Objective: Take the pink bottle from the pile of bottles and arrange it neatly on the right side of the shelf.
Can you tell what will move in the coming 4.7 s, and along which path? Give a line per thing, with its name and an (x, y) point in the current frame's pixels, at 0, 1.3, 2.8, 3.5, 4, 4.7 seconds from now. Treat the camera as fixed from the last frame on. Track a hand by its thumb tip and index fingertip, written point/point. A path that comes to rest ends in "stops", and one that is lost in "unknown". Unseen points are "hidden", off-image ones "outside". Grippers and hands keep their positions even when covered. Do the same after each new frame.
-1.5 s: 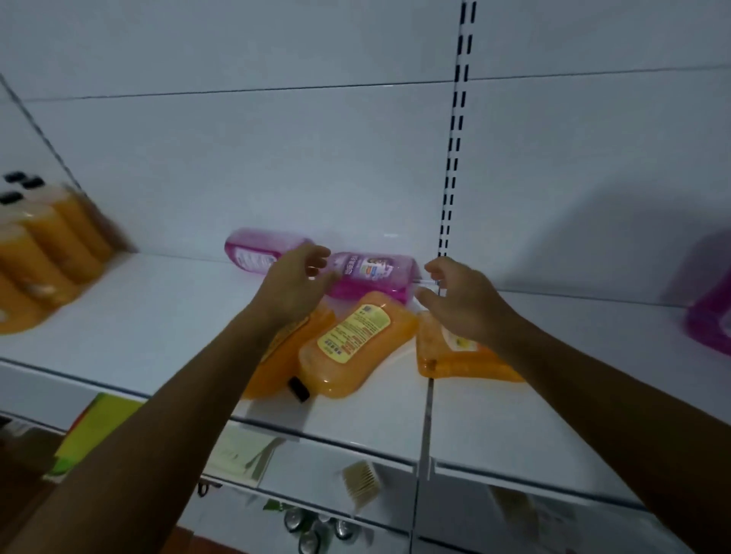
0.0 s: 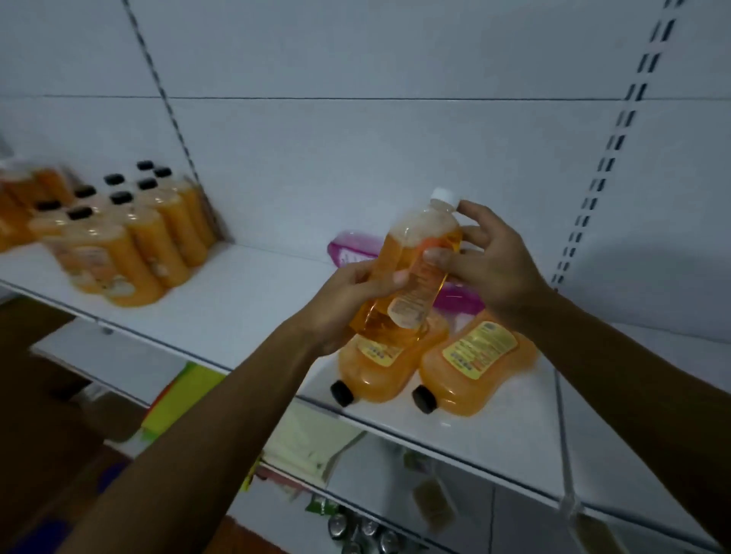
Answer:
orange bottle with white cap: (409, 274) outside outside stops
orange bottle with black cap: (383, 361) (383, 361) (383, 361) (383, 361) (382, 348) (378, 292)
left hand: (407, 278)/(413, 276) outside outside (105, 371)/(146, 359) (362, 315)/(378, 296) (352, 301)/(372, 289)
right hand: (427, 253)/(446, 201) outside outside (84, 330)/(136, 295) (319, 395)/(355, 333) (356, 245)/(350, 242)

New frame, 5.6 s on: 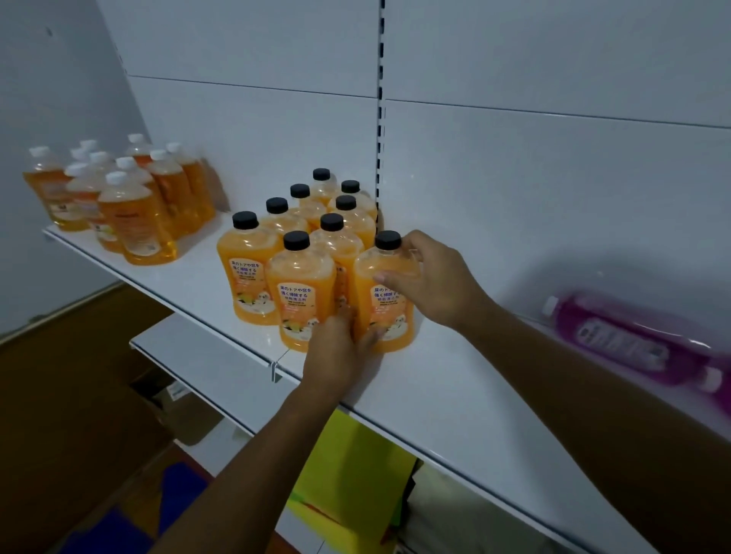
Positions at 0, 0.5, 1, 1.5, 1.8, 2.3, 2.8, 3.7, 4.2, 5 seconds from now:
orange bottle with black cap: outside outside outside outside (624, 501) (624, 501) (598, 483) (434, 323) (384, 316) (369, 327)
left hand: (380, 321)/(368, 306) (417, 351)/(407, 336) outside outside (677, 360)/(717, 382) (623, 396)/(595, 361) (715, 435)/(704, 414) (443, 356)/(440, 340) (396, 331)/(377, 318) (453, 364)/(430, 358)
right hand: (374, 269)/(388, 242) (442, 305)/(460, 248) outside outside (715, 421)/(677, 393) (613, 390)/(596, 375) outside/(710, 458) (489, 343)/(463, 347) (396, 362)/(407, 330) (511, 374)/(521, 327)

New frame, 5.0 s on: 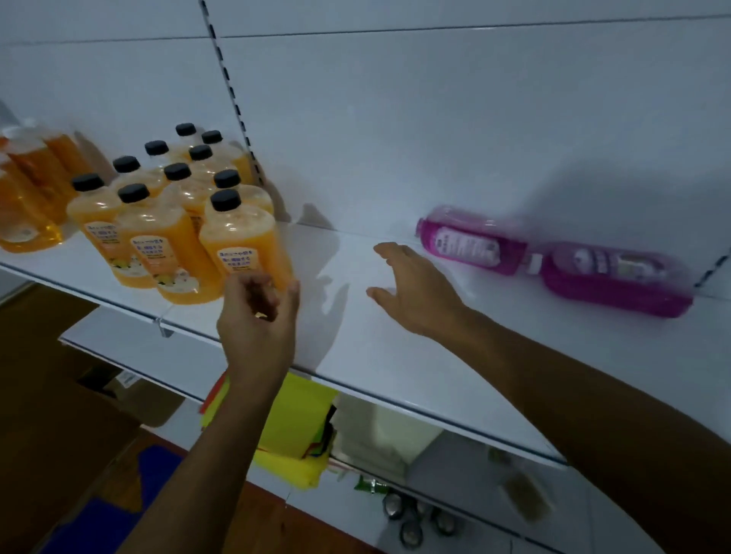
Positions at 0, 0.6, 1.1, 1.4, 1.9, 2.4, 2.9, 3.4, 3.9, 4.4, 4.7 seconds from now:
pink bottle with white cap: (472, 241) (470, 240) (590, 214) outside outside outside outside stops
pink bottle with white cap: (614, 278) (614, 278) (614, 278) (614, 278) (614, 278) (614, 278) (614, 278) (612, 277) (619, 280) outside outside
left hand: (295, 283)/(272, 280) (440, 209)/(428, 239) (583, 185)/(550, 137) outside outside outside outside (592, 239)/(547, 234) (607, 256)/(576, 238) outside outside
right hand: (368, 287)/(377, 245) (491, 253)/(504, 222) (601, 258)/(631, 224) outside outside outside outside (704, 275)/(714, 246) (662, 300)/(683, 276) outside outside

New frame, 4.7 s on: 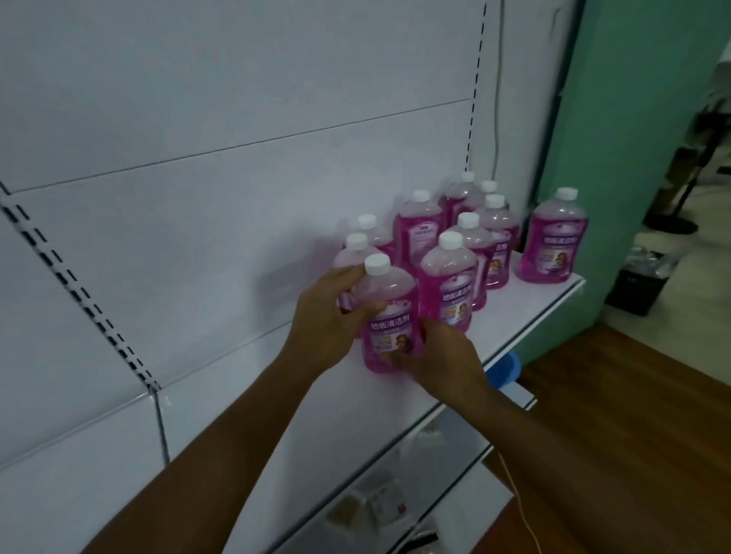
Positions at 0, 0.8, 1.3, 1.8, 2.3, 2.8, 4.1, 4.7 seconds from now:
pink bottle with white cap: (352, 263) (352, 263) (352, 263) (352, 263) (352, 263) (352, 263) (340, 304) (272, 352)
pink bottle with white cap: (387, 318) (387, 314) (388, 313) (383, 311) (290, 346) (222, 327) (190, 296) (190, 296)
left hand: (384, 299)/(371, 258) (388, 303)/(365, 262) (345, 363)/(308, 327) (399, 352)/(366, 316) (297, 379)/(277, 358) (229, 358)/(214, 344) (338, 344)/(331, 325) (259, 361)/(279, 357)
right hand: (382, 352)/(403, 331) (386, 355)/(406, 335) (391, 362)/(409, 344) (373, 323)/(396, 260) (288, 352)/(289, 303) (215, 328)/(218, 284) (328, 290)/(330, 238) (264, 304)/(233, 286)

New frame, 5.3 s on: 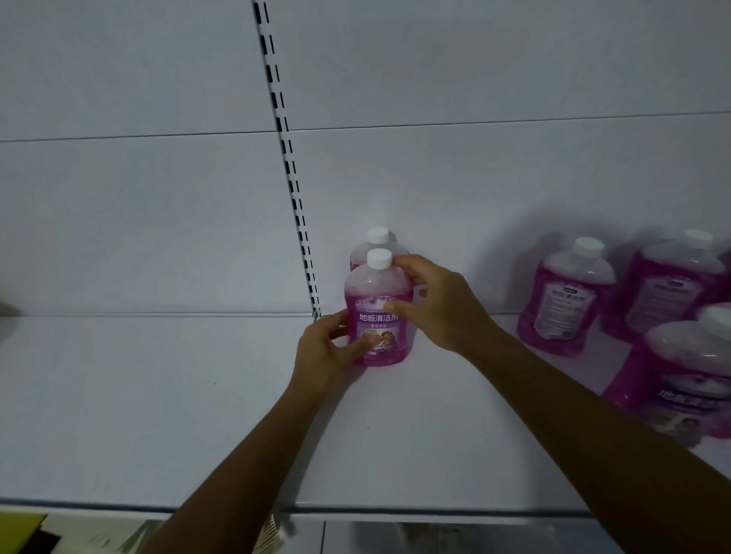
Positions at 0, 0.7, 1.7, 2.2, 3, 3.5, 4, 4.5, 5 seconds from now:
pink bottle with white cap: (567, 299) (567, 299) (528, 302) (486, 295) (445, 285) (482, 311) (453, 289) (438, 282) (437, 279)
left hand: (378, 333)/(365, 309) (372, 340)/(347, 330) (531, 341)/(512, 306) (499, 350)/(479, 309) (486, 345)/(450, 295) (487, 355)/(470, 318) (475, 336)/(462, 303) (471, 328)/(445, 298) (484, 361)/(470, 336)
right hand: (381, 303)/(387, 259) (390, 305)/(402, 256) (526, 290)/(540, 246) (492, 286)/(486, 244) (442, 273)/(455, 236) (480, 290)/(491, 269) (451, 274)/(473, 249) (433, 266)/(460, 238) (456, 273)/(481, 233)

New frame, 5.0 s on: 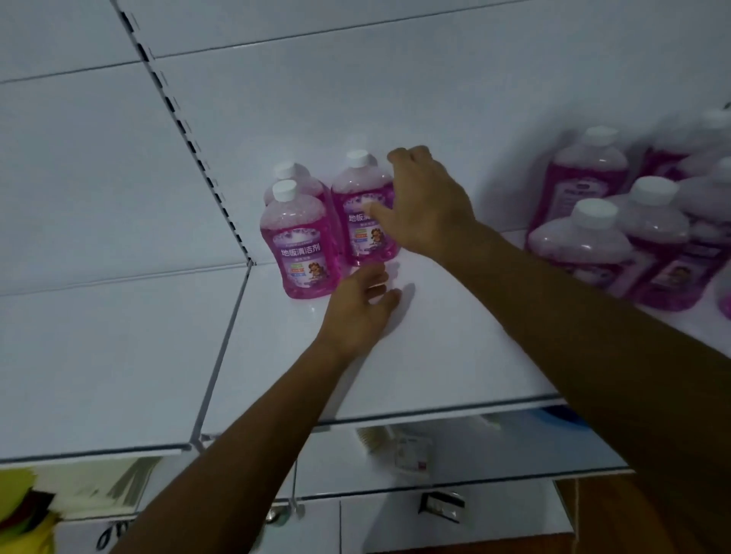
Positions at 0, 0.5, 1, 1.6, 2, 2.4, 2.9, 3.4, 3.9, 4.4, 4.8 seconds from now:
pink bottle with white cap: (364, 212) (363, 181) stops
pink bottle with white cap: (583, 249) (558, 288) (499, 274) (374, 238) (367, 235) stops
pink bottle with white cap: (645, 228) (645, 228) (645, 228) (645, 228) (645, 228) (645, 228) (626, 258) (515, 236) (445, 203) (436, 200) (436, 201)
left hand: (400, 285)/(390, 264) (553, 339)/(528, 278) (491, 318)/(471, 276) (374, 279)/(356, 255) (388, 275)/(374, 274) (450, 280)/(439, 265) (583, 301)/(581, 269) (495, 276)/(487, 248) (466, 251)/(440, 208) (469, 248)/(439, 216) (515, 256)/(484, 230)
right hand: (361, 200)/(387, 155) (520, 211)/(554, 161) (509, 280)/(517, 193) (379, 234)/(367, 167) (374, 230)/(365, 160) (431, 244)/(437, 195) (644, 240)/(685, 173) (515, 233)/(532, 182) (435, 203)/(447, 165) (429, 200)/(442, 171) (492, 187)/(513, 134)

